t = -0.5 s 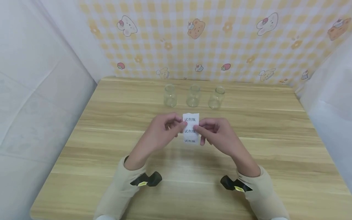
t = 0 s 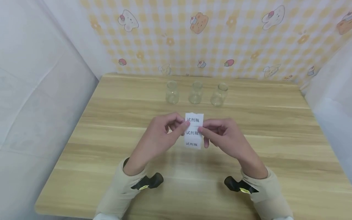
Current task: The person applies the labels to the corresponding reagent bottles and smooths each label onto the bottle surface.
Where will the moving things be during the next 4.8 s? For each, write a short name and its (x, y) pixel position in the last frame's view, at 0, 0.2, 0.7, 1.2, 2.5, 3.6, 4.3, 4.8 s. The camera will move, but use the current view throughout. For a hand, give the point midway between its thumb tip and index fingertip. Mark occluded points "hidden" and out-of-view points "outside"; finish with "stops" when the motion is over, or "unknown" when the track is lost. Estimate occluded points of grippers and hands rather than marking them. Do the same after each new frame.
white label backing sheet: (193, 131) (193, 132) (194, 135) (195, 139) (186, 132) (178, 151) stops
white printed label: (194, 120) (193, 121) (194, 123) (196, 125) (185, 115) hidden (193, 120) (191, 121)
white printed label: (193, 133) (193, 134) (193, 136) (194, 138) (185, 135) (178, 150) stops
left hand: (186, 128) (186, 128) (192, 130) (194, 133) (178, 114) (185, 119) stops
right hand: (196, 131) (197, 132) (196, 134) (198, 137) (188, 134) (191, 120) stops

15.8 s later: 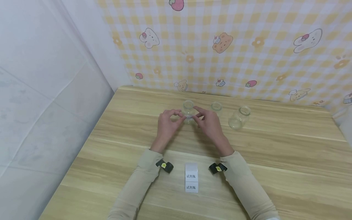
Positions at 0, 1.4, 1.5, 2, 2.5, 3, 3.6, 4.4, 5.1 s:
white label backing sheet: (191, 178) (191, 178) (191, 178) (191, 178) (191, 178) (191, 178) (191, 178) (191, 178) (216, 142)
white printed label: (188, 117) (188, 118) (188, 118) (188, 118) (187, 118) (188, 118) (188, 118) (193, 123) (193, 123)
white printed label: (191, 176) (191, 176) (191, 176) (191, 176) (191, 176) (191, 176) (191, 176) (191, 176) (217, 146)
left hand: (182, 117) (181, 118) (181, 118) (181, 118) (180, 118) (179, 119) (179, 119) (181, 146) (211, 132)
right hand: (191, 112) (191, 113) (191, 113) (190, 113) (191, 113) (191, 113) (191, 113) (195, 143) (222, 152)

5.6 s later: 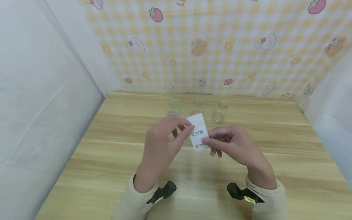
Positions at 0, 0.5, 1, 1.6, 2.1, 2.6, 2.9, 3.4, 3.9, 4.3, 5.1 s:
white label backing sheet: (198, 132) (204, 135) (204, 134) (202, 130) (199, 129) (200, 128) (201, 129) (202, 130) (204, 131) (206, 132) (208, 135)
white printed label: (198, 133) (204, 134) (203, 135) (202, 131) (199, 131) (199, 130) (200, 129) (200, 131) (203, 131) (204, 131) (206, 138)
left hand: (191, 129) (200, 137) (199, 136) (195, 130) (192, 130) (191, 130) (191, 130) (191, 132) (194, 133) (195, 133) (200, 138)
right hand: (203, 143) (207, 145) (207, 144) (204, 141) (204, 139) (202, 136) (204, 135) (204, 137) (208, 139) (209, 138) (214, 132)

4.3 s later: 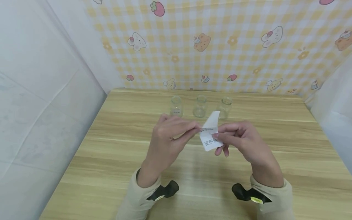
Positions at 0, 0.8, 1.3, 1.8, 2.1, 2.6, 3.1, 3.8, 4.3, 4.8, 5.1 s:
white label backing sheet: (210, 131) (213, 135) (214, 132) (215, 126) (202, 137) (187, 176) (190, 181) stops
white printed label: (208, 130) (210, 137) (211, 135) (210, 130) (204, 125) (204, 128) (204, 128) (208, 124) (209, 124) (207, 121) (207, 119)
left hand: (199, 132) (204, 137) (203, 136) (200, 133) (195, 128) (197, 127) (197, 127) (199, 123) (200, 124) (198, 123) (198, 121)
right hand: (213, 137) (219, 131) (219, 129) (220, 128) (204, 138) (186, 172) (204, 145) (214, 124) (216, 123) stops

